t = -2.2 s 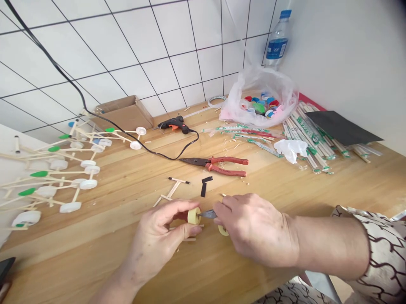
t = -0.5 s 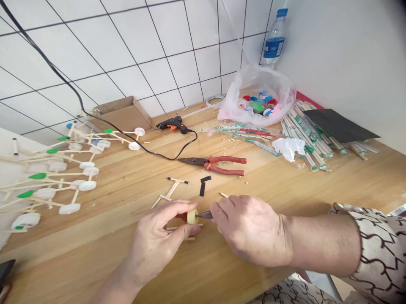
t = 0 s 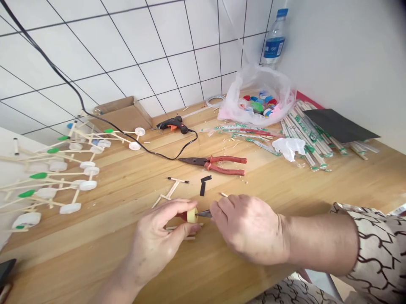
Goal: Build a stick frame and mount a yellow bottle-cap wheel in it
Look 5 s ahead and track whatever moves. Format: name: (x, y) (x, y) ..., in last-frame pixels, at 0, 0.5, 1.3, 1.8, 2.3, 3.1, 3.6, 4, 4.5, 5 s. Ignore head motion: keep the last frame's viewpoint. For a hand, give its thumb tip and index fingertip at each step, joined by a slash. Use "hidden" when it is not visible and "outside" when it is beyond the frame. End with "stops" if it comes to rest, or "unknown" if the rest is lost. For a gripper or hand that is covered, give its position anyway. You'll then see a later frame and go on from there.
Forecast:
small black-handled knife: (208, 214) (210, 214) (210, 216) (210, 219) (211, 219) (214, 206) (211, 206) (211, 208) stops
left hand: (190, 220)/(196, 209) (190, 219)/(196, 210) (190, 221)/(197, 212) (191, 222)/(197, 214) (193, 222)/(198, 215) (190, 217)/(194, 196) (190, 211)/(197, 198) (191, 210)/(200, 200) stops
right hand: (221, 223)/(218, 222) (213, 219)/(222, 233) (217, 219)/(222, 228) (212, 225)/(229, 239) (217, 224)/(227, 237) (217, 212)/(224, 221) (219, 214)/(222, 215) (226, 214)/(225, 217) (232, 214)/(225, 219) (228, 215)/(225, 220)

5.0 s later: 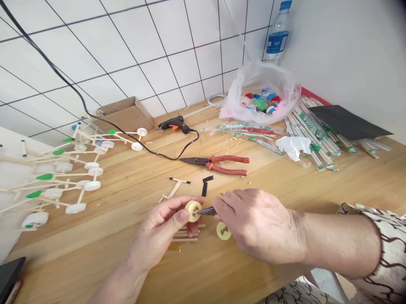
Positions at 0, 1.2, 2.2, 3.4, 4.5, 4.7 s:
yellow bottle cap: (193, 211) (195, 216) (194, 211) (194, 214) (195, 214) (196, 221)
small black-handled knife: (212, 212) (211, 217) (210, 213) (213, 216) (210, 215) (208, 221)
left hand: (193, 211)/(201, 204) (199, 218)/(200, 212) (197, 214)/(198, 207) (198, 218)/(197, 211) (197, 223)/(201, 205) (195, 228)/(200, 212)
right hand: (230, 216)/(227, 221) (234, 227)/(226, 224) (225, 225)/(220, 223) (221, 221)/(225, 229) (211, 221)/(230, 233) (210, 229)/(226, 242)

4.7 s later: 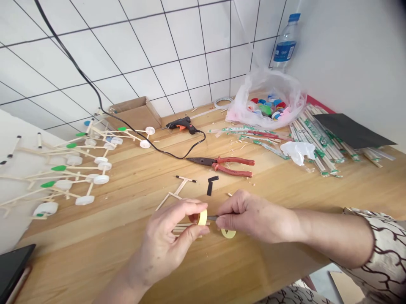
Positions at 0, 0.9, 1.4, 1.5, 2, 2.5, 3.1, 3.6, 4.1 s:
yellow bottle cap: (203, 218) (193, 200) (200, 205) (201, 207) (205, 213) (201, 202) (210, 213) (220, 207) (216, 209)
small black-handled knife: (215, 218) (219, 204) (217, 206) (217, 207) (217, 216) (222, 188) (227, 202) (231, 193) (235, 191)
left hand: (202, 224)/(207, 209) (192, 203)/(196, 190) (202, 211)/(203, 198) (203, 212)/(203, 199) (207, 219)/(207, 207) (201, 203)/(204, 188) (211, 217)/(214, 205) (229, 237)/(226, 223) (222, 238)/(230, 231)
right hand: (216, 226)/(232, 238) (221, 209)/(232, 222) (223, 213)/(226, 215) (225, 214)/(227, 215) (223, 222)/(234, 234) (219, 197)/(217, 204) (209, 215)/(212, 214) (223, 204)/(232, 209) (229, 195)/(233, 203)

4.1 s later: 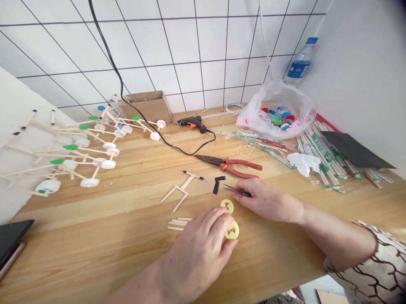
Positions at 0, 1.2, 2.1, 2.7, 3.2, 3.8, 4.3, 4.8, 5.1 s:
yellow bottle cap: (232, 230) (206, 201) (210, 202) (208, 202) (208, 202) (208, 201) (208, 203) (208, 206) (207, 206)
small black-handled knife: (242, 193) (232, 207) (228, 205) (226, 204) (225, 204) (225, 204) (224, 205) (225, 210) (225, 211)
left hand: (227, 236)/(236, 229) (207, 204)/(213, 188) (208, 202)/(216, 189) (211, 202)/(215, 193) (211, 201)/(215, 196) (212, 199)/(217, 198) (212, 201)/(215, 199) (212, 208)/(214, 205) (214, 211)/(215, 203)
right hand: (236, 196)/(239, 203) (231, 211)/(233, 220) (233, 207)/(230, 217) (231, 207)/(236, 219) (230, 208)/(236, 215) (231, 208)/(235, 214) (232, 210)/(236, 216) (235, 218)/(236, 222) (230, 214)/(236, 222)

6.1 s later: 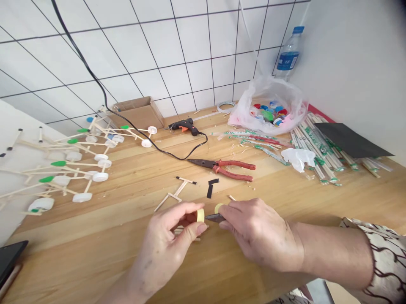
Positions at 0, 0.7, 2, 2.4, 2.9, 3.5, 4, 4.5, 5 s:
small black-handled knife: (219, 218) (219, 220) (218, 223) (217, 221) (216, 225) (215, 225) (217, 226) (216, 214) (217, 213)
left hand: (204, 222)/(208, 213) (203, 223)/(207, 210) (200, 226)/(207, 212) (202, 227)/(208, 216) (201, 230)/(208, 215) (201, 230)/(210, 215) (204, 228)/(210, 218) (202, 223)/(209, 206) (206, 221)/(211, 203)
right hand: (225, 222)/(228, 228) (221, 221)/(233, 237) (220, 227)/(238, 240) (225, 227)/(222, 229) (217, 232)/(241, 240) (214, 231)/(230, 245) (222, 227)/(232, 245) (220, 219)/(231, 236) (225, 218)/(226, 219)

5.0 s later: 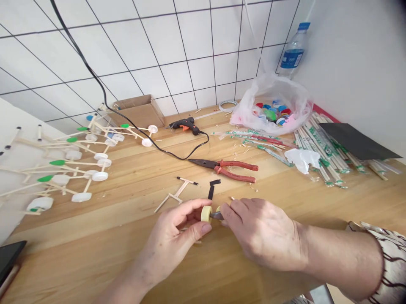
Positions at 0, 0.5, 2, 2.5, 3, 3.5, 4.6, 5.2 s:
yellow bottle cap: (206, 215) (206, 222) (194, 203) (200, 207) (204, 215) (204, 222) (192, 223) (190, 221)
small black-handled knife: (218, 215) (221, 225) (223, 208) (220, 211) (219, 215) (217, 224) (254, 156) (256, 158)
left hand: (208, 224)/(212, 206) (207, 230)/(212, 216) (195, 207)/(199, 190) (202, 214)/(204, 197) (209, 224)/(209, 207) (203, 230)/(211, 215) (199, 235)/(201, 211) (199, 233)/(197, 212)
right hand: (227, 221)/(227, 222) (226, 229)/(238, 243) (222, 216)/(230, 226) (224, 214)/(229, 226) (227, 224)/(225, 223) (218, 227)/(229, 246) (256, 157)/(255, 163) (260, 160)/(262, 164)

